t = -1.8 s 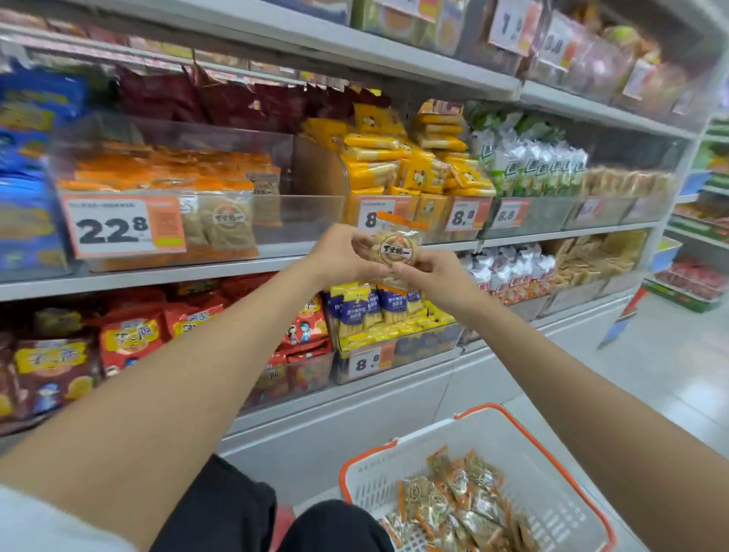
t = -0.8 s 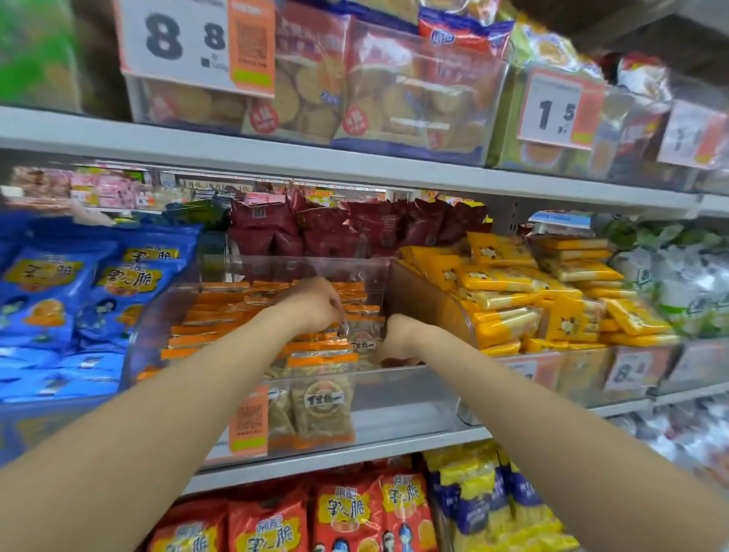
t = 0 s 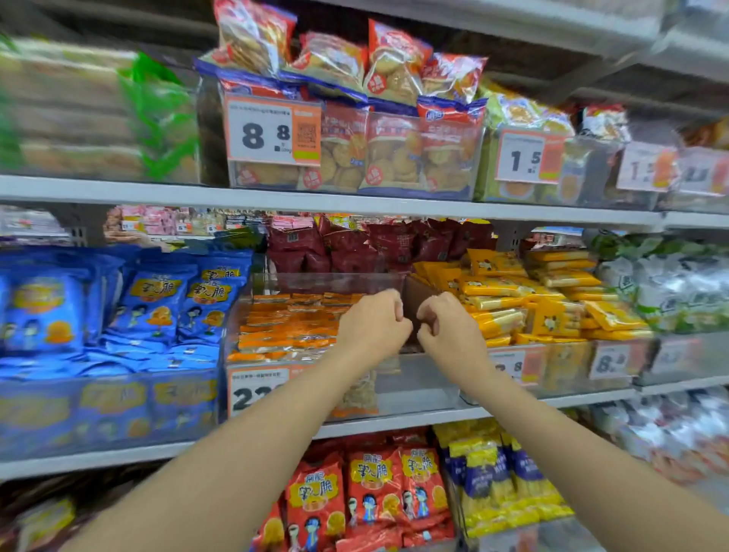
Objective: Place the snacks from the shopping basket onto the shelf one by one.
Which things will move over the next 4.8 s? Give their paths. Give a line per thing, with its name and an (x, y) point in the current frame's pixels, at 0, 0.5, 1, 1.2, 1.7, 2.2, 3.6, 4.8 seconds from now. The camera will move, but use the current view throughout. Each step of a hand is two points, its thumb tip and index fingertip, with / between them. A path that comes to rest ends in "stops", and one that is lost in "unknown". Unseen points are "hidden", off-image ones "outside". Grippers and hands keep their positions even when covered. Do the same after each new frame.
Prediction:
gold snack packet with orange edges: hidden hidden hidden hidden outside outside (512, 400) (381, 351)
left hand: (403, 323)/(398, 322) (515, 491)/(509, 493) outside outside outside outside (507, 390)/(507, 393) (369, 321)/(369, 324)
right hand: (426, 328)/(421, 322) (532, 503)/(530, 495) outside outside outside outside (534, 415)/(533, 407) (394, 350)/(401, 340)

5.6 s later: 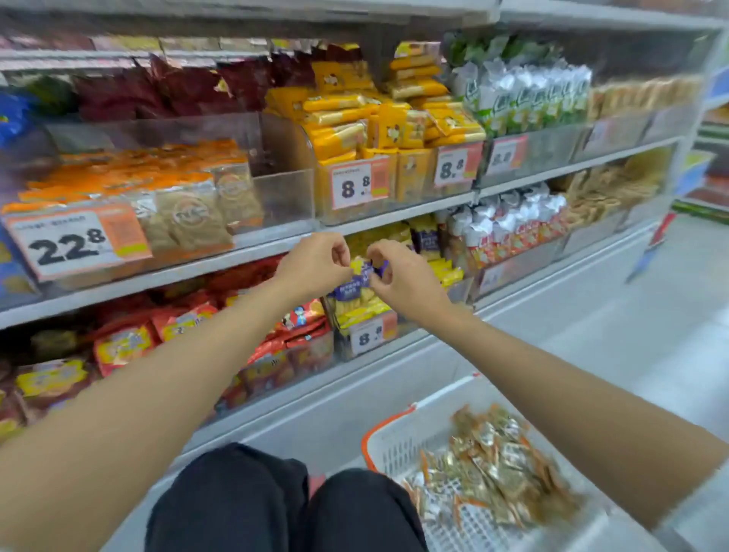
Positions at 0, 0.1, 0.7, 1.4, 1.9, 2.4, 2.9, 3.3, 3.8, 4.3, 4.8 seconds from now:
gold snack packet with orange edges: (437, 504) (437, 504) (437, 504) (433, 516) (443, 469) (429, 450) (430, 374) (391, 249) (229, 110) (239, 197) (241, 196)
left hand: (346, 274)/(344, 272) (379, 309)/(375, 307) (432, 449)/(433, 455) (415, 458)/(417, 455) (420, 447)/(418, 451) (422, 431)/(417, 434) (416, 364)/(420, 366) (371, 246)/(370, 236) (198, 92)/(195, 81) (213, 175)/(209, 171) (211, 172)/(211, 171)
right hand: (372, 278)/(369, 260) (399, 313)/(397, 296) (475, 479)/(475, 466) (450, 551)/(430, 512) (447, 471)/(442, 471) (432, 456)/(429, 458) (439, 387)/(437, 383) (401, 262)/(401, 267) (241, 121)/(246, 123) (254, 197)/(265, 195) (253, 188)/(264, 187)

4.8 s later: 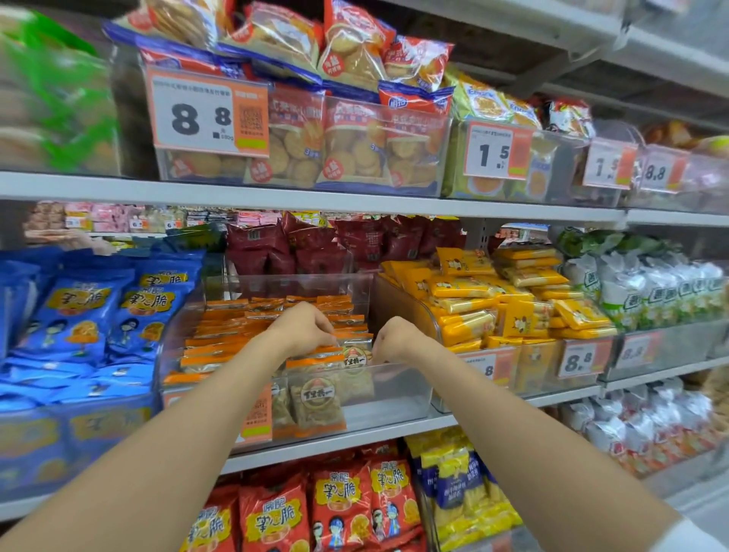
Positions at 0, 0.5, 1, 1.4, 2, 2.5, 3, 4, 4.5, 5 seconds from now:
gold snack packet with orange edges: outside outside outside outside outside outside outside outside (592, 537) (510, 438)
left hand: (336, 342)/(335, 339) (331, 327)/(335, 331) (432, 380)/(423, 389) outside outside outside outside outside outside/(543, 547) (498, 476)/(480, 456)
right hand: (368, 358)/(377, 355) (377, 346)/(377, 351) (453, 400)/(459, 399) outside outside outside outside outside outside (531, 467)/(534, 437)

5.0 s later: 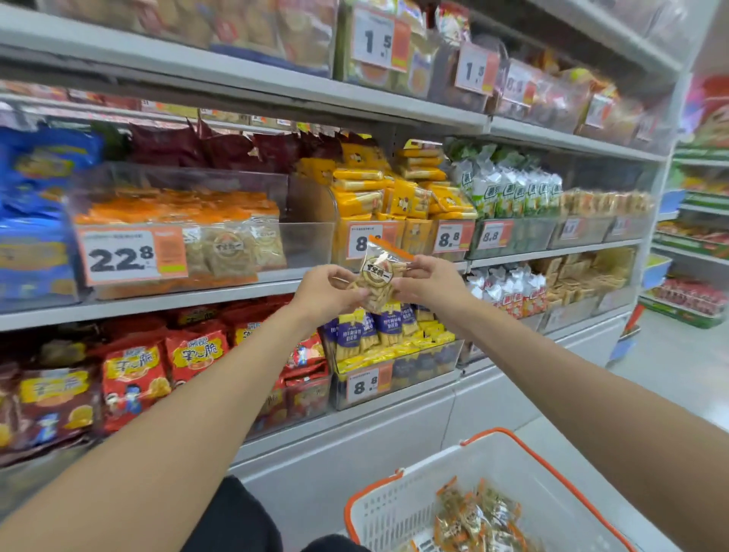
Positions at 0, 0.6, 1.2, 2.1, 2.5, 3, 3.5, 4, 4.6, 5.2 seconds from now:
gold snack packet with orange edges: (382, 273) (268, 198) (270, 247) stops
gold snack packet with orange edges: outside outside outside outside outside outside outside (417, 469) (381, 323) (269, 200)
left hand: (369, 295)/(359, 285) (246, 178)/(247, 168) (248, 200)/(250, 221) (388, 341)/(380, 355) (397, 467)/(398, 480) (374, 509)/(380, 514) (375, 511)/(384, 515) (407, 465)/(403, 467) (371, 313)/(370, 309) (255, 196)/(252, 192)
right hand: (391, 285)/(397, 269) (282, 198)/(286, 191) (288, 236)/(289, 233) (404, 359)/(400, 351) (443, 511)/(439, 498) outside/(394, 551) outside (412, 476)/(417, 474) (390, 336)/(390, 334) (277, 216)/(282, 219)

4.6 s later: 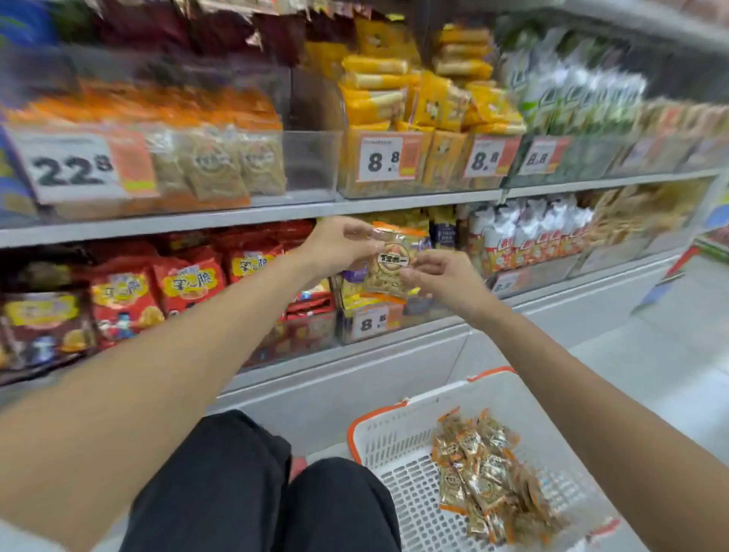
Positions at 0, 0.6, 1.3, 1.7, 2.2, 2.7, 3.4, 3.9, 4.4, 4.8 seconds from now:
gold snack packet with orange edges: (393, 262) (256, 95) (262, 161) (257, 155) stops
gold snack packet with orange edges: (452, 489) (452, 489) (452, 489) (452, 489) (452, 489) (452, 489) (437, 505) (432, 524) (439, 452) (451, 388)
left hand: (382, 250)/(381, 244) (242, 94)/(238, 88) (240, 104)/(237, 127) (325, 188)/(326, 197) (411, 407)/(407, 416) (402, 463)/(402, 472) (407, 465)/(411, 469) (407, 465)/(412, 466) (425, 451)/(423, 449) (427, 399)/(426, 395)
right hand: (402, 276)/(402, 274) (271, 123)/(277, 127) (274, 132)/(286, 129) (341, 202)/(334, 193) (440, 431)/(433, 419) (467, 537)/(469, 524) (431, 525)/(439, 516) (425, 541)/(446, 493) (445, 446)/(453, 434) (467, 368)/(457, 383)

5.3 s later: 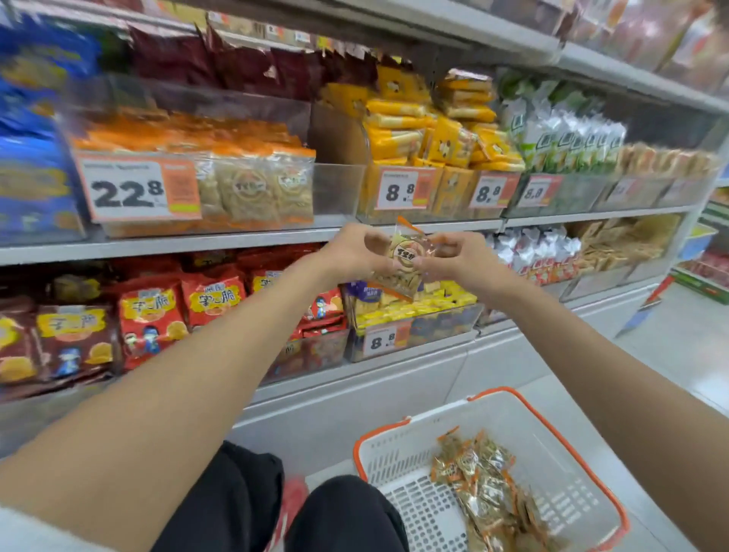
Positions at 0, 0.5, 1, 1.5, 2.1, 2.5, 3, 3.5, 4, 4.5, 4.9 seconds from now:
gold snack packet with orange edges: (406, 258) (309, 147) (296, 191) (300, 189) hidden hidden hidden hidden hidden hidden hidden
gold snack packet with orange edges: (451, 444) (451, 444) (451, 444) (451, 444) (451, 444) (451, 444) (451, 444) (440, 454) (430, 466) (435, 454) (440, 385)
left hand: (401, 268)/(393, 250) (296, 145)/(294, 145) (282, 162)/(270, 177) (284, 147)/(294, 152) (415, 417)/(418, 418) (415, 503)/(421, 512) (410, 475)/(417, 475) (410, 475)/(418, 478) (407, 476)/(418, 475) (430, 464)/(424, 455) (436, 403)/(431, 397)
right hand: (415, 266)/(415, 252) (311, 151)/(317, 143) (302, 161)/(308, 174) (353, 178)/(339, 172) (439, 440)/(433, 436) outside (450, 466)/(468, 442) (429, 455)/(442, 450) (428, 458)/(430, 454) (437, 461)/(443, 457) (446, 398)/(444, 393)

